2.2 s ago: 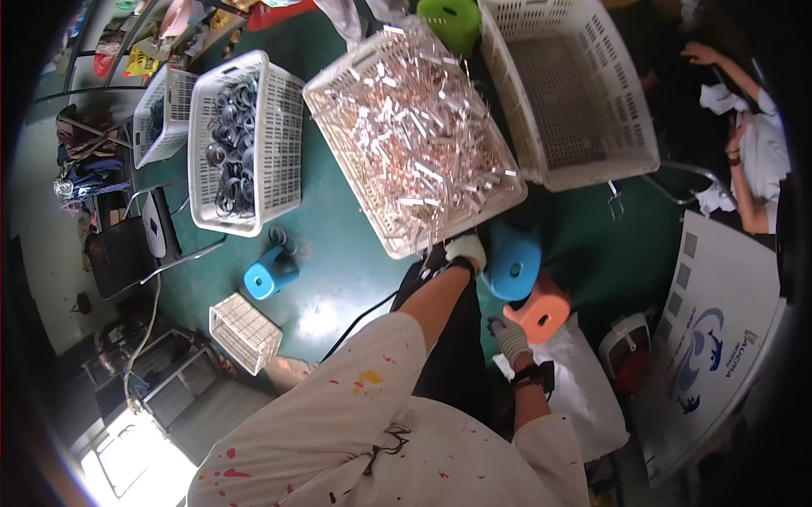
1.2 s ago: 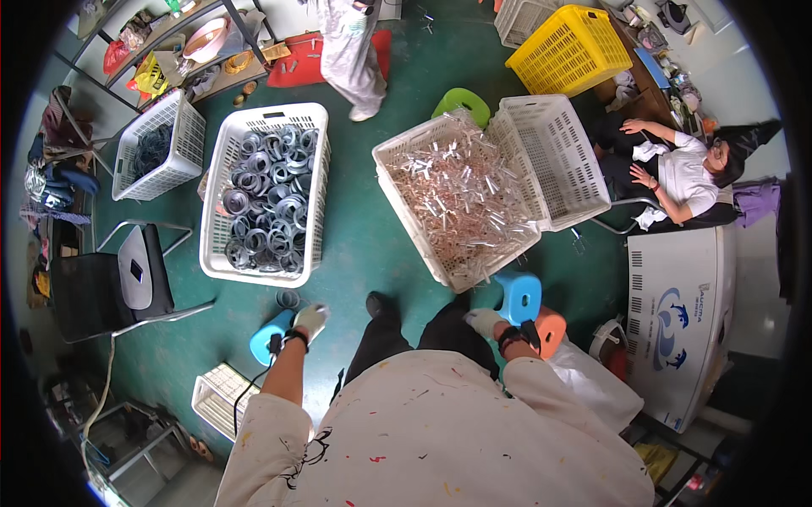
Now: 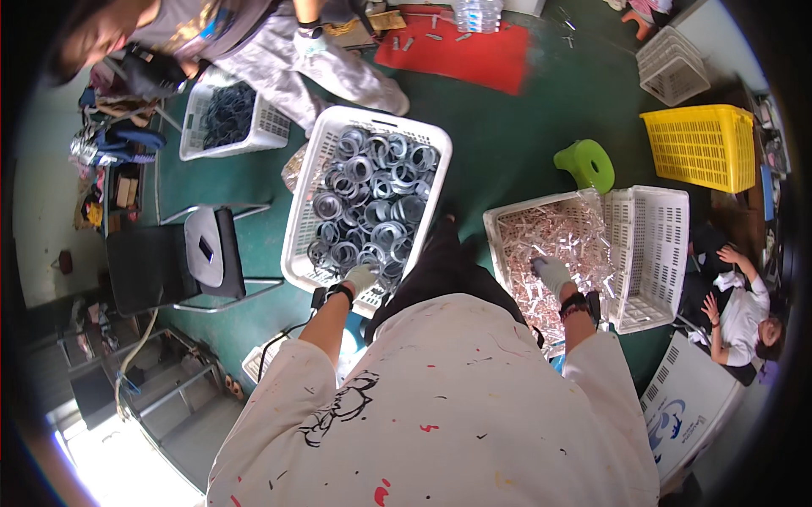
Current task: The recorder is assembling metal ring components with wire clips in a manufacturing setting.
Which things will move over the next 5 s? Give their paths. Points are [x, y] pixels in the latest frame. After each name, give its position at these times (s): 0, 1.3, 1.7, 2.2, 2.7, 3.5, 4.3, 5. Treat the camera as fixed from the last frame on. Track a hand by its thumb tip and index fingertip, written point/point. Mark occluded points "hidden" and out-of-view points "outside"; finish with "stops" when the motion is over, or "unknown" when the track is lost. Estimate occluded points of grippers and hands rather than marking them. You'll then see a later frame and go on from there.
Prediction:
yellow plastic basket: [700, 147] [708, 134] [709, 136] [679, 103] [620, 20] [498, 22] [463, 24] [490, 56]
left hand: [379, 275]/[380, 271] [520, 85]/[518, 89] [525, 83]/[521, 91] [553, 81]/[549, 88] [573, 50]/[577, 64] [495, 31]/[492, 38] [474, 53]/[468, 52] [518, 91]/[511, 94]
right hand: [535, 261]/[533, 263] [719, 122]/[722, 117] [721, 142]/[721, 140] [710, 81]/[708, 80] [665, 9]/[659, 7] [557, 6]/[553, 10] [540, 43]/[542, 45] [593, 35]/[596, 35]

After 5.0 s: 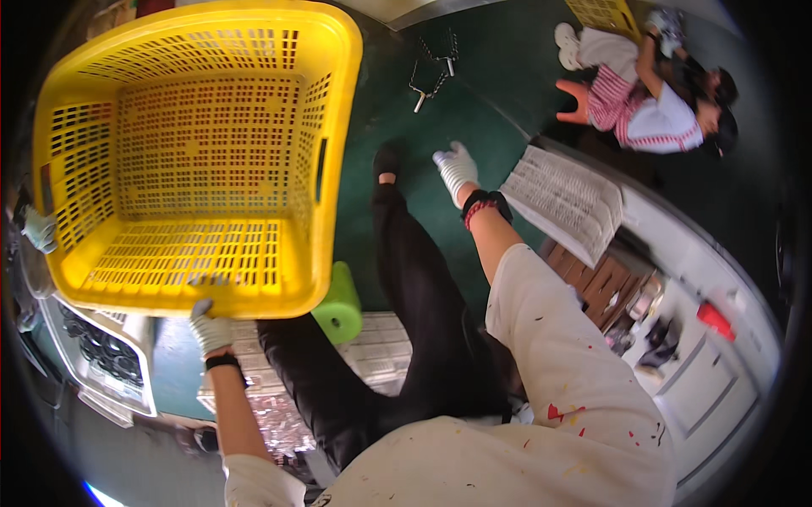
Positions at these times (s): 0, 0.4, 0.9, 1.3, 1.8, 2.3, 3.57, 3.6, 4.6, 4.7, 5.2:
white crate of copper wire clips: [264, 399] [264, 399] [264, 399] [264, 399] [264, 399] [264, 399] [264, 399] [264, 399] [279, 422] [284, 423] [273, 417]
yellow plastic basket: [197, 162] [226, 194] [247, 196] [258, 197] [112, 248] stops
pronged wire clips: [434, 74] [434, 74] [440, 56] [422, 132] [375, 156] [136, 329] [120, 301] stops
left hand: [206, 302]/[203, 278] [198, 310]/[198, 297] [196, 318]/[196, 306] [199, 305]/[198, 298] [242, 327]/[228, 318] [265, 397]/[260, 392] [314, 373]/[318, 357] [318, 377]/[321, 361] [346, 406]/[339, 391] [347, 412]/[339, 396] [317, 347]/[317, 339]
right hand: [437, 153]/[449, 144] [422, 81]/[427, 78] [442, 46]/[444, 52] [422, 133]/[425, 144] [370, 186]/[376, 198] [140, 394]/[148, 389] [168, 362]/[167, 353] [175, 366]/[173, 357] [231, 417]/[230, 407] [237, 410]/[235, 402] [145, 360]/[130, 358]

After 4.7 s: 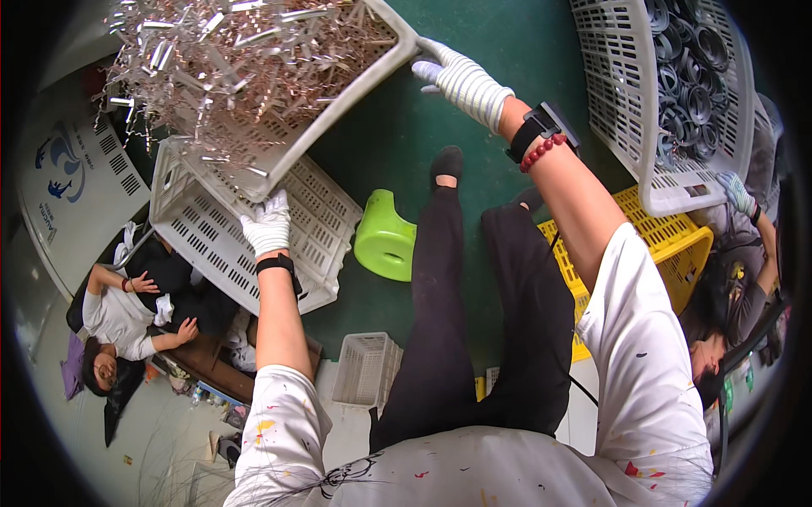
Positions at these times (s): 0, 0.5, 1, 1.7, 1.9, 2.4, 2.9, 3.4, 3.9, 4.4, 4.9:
white crate of copper wire clips: [254, 76] [344, 16] stops
yellow plastic basket: [641, 260] [641, 260] [641, 260] [641, 260] [641, 260] [641, 260] [641, 260] [641, 260] [641, 260] [617, 303] [616, 306]
white basket of metal rings: [670, 95] [670, 95] [651, 150] [672, 76] [685, 80] [661, 115] [670, 106] [673, 104] [666, 107] [668, 177] [668, 177]
green plastic stool: [386, 237] [378, 227] [405, 215] [438, 199] hidden hidden hidden hidden hidden hidden hidden
left hand: [237, 215]/[259, 194] [408, 268]/[401, 251] [362, 271]/[361, 253] [427, 98]/[431, 85] [512, 63]/[506, 54] [674, 103]/[681, 103] [645, 160]/[644, 157] [583, 15]/[565, 0] [577, 31]/[559, 12] [629, 237]/[629, 233] [528, 186]/[529, 177]
right hand: [415, 66]/[412, 50] [638, 141]/[659, 124] [637, 177]/[641, 168] [626, 160]/[632, 147] [635, 169]/[635, 160] [584, 185]/[598, 172] [632, 170]/[639, 165] [669, 208]/[672, 217] [672, 194]/[685, 197] [642, 272]/[651, 282] [595, 278]/[605, 281]

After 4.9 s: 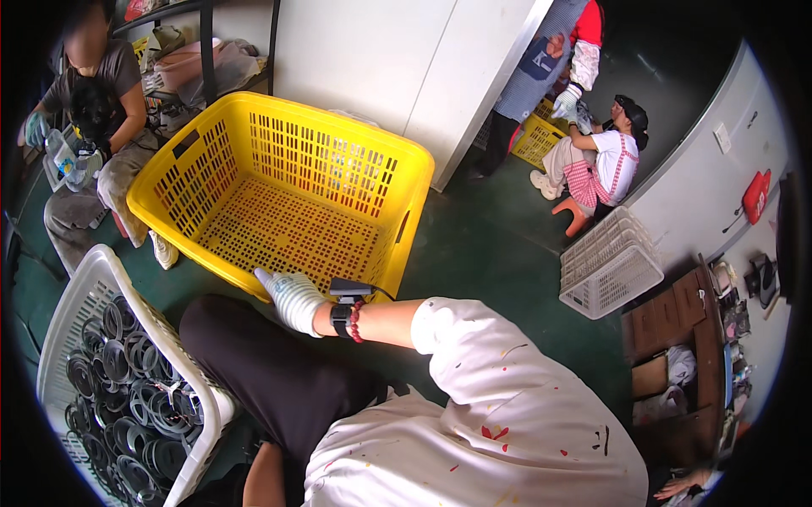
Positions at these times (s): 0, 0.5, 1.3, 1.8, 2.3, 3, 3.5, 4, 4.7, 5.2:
yellow plastic basket: [285, 203] [311, 233] [313, 245] [254, 189] stops
left hand: [293, 431]/[289, 429] [317, 430]/[320, 436] [313, 410]/[316, 410] [234, 373]/[229, 364] [152, 330]/[155, 290] [159, 349]/[169, 337] unknown
right hand: [276, 292]/[267, 274] [334, 316]/[312, 295] [321, 319]/[301, 300] [127, 184]/[107, 205] [56, 221]/[44, 222] [81, 360]/[72, 352] [94, 391]/[108, 439] [113, 379]/[120, 400] [109, 356]/[123, 392] [139, 479]/[169, 498]

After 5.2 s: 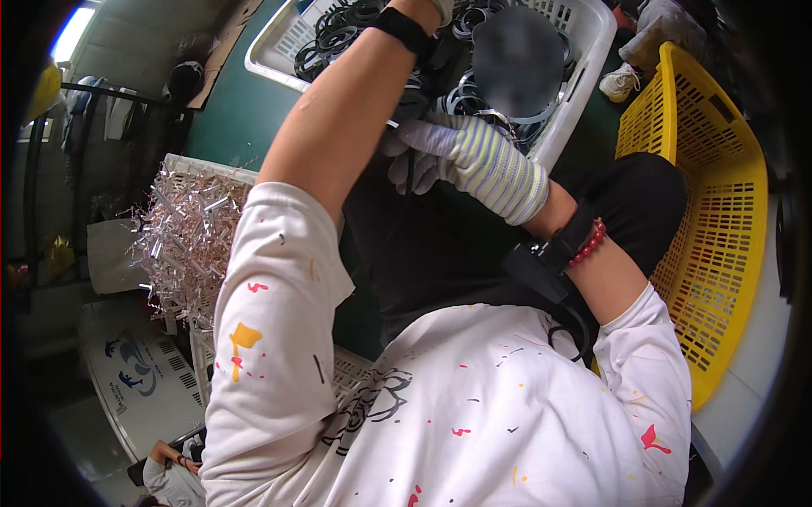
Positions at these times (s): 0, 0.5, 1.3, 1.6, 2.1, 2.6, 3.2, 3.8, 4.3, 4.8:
pronged wire clips: [501, 123] [501, 123] [497, 9] [480, 32] outside outside [516, 35] [499, 15] outside [530, 9]
gray metal ring: hidden hidden hidden hidden [517, 50] outside [539, 4] outside outside [515, 10]
left hand: outside outside [515, 43]/[497, 52] [453, 46]/[445, 50] outside [479, 6]/[484, 6] [490, 38]/[496, 24] [480, 29]/[481, 16] [503, 15]/[511, 14] [528, 47]/[529, 46]
right hand: [407, 123]/[391, 154] [516, 78]/[517, 76] outside [521, 5]/[517, 11] [538, 67]/[539, 65] outside [551, 4]/[555, 10] [546, 6]/outside outside [501, 21]/[527, 17]

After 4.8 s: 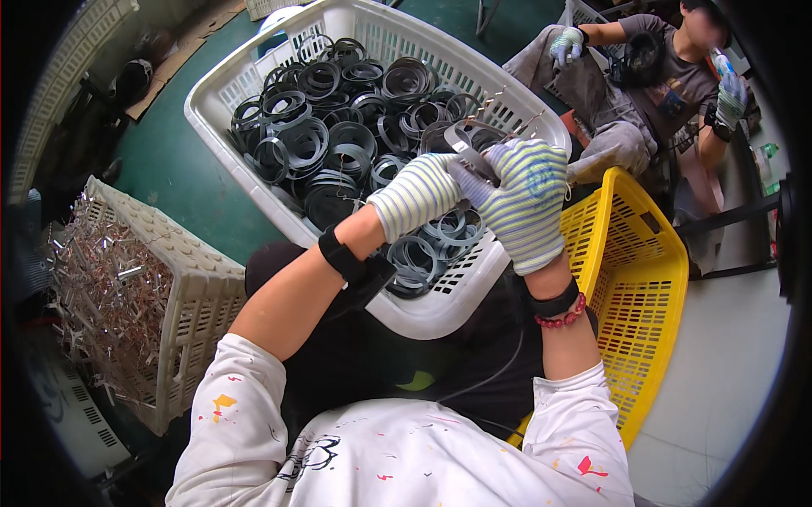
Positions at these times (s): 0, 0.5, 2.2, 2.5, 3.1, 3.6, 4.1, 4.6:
pronged wire clips: [488, 133] [466, 124] [459, 131] [473, 142] [474, 150] [463, 144] [469, 139] [478, 146]
gray metal ring: [477, 150] [462, 122] [446, 135] [455, 145] [463, 149] [443, 139] [450, 140] [468, 156]
blue-gray metal ring: hidden hidden [529, 124] [521, 134] [509, 132] [515, 133] [497, 120] [499, 122]
left hand: [476, 189]/[477, 184] [477, 159]/[483, 163] [432, 151]/[437, 135] [434, 155]/[450, 143] [437, 162]/[445, 145] [421, 158]/[435, 142] [456, 173]/[461, 157] [483, 178]/[483, 183]
right hand: [460, 168]/[490, 171] [480, 171]/[523, 89] [556, 128]/[543, 117] [534, 143]/[524, 127] [529, 152]/[519, 144] [530, 168]/[528, 137] [506, 165]/[526, 98] [532, 142]/[529, 117]

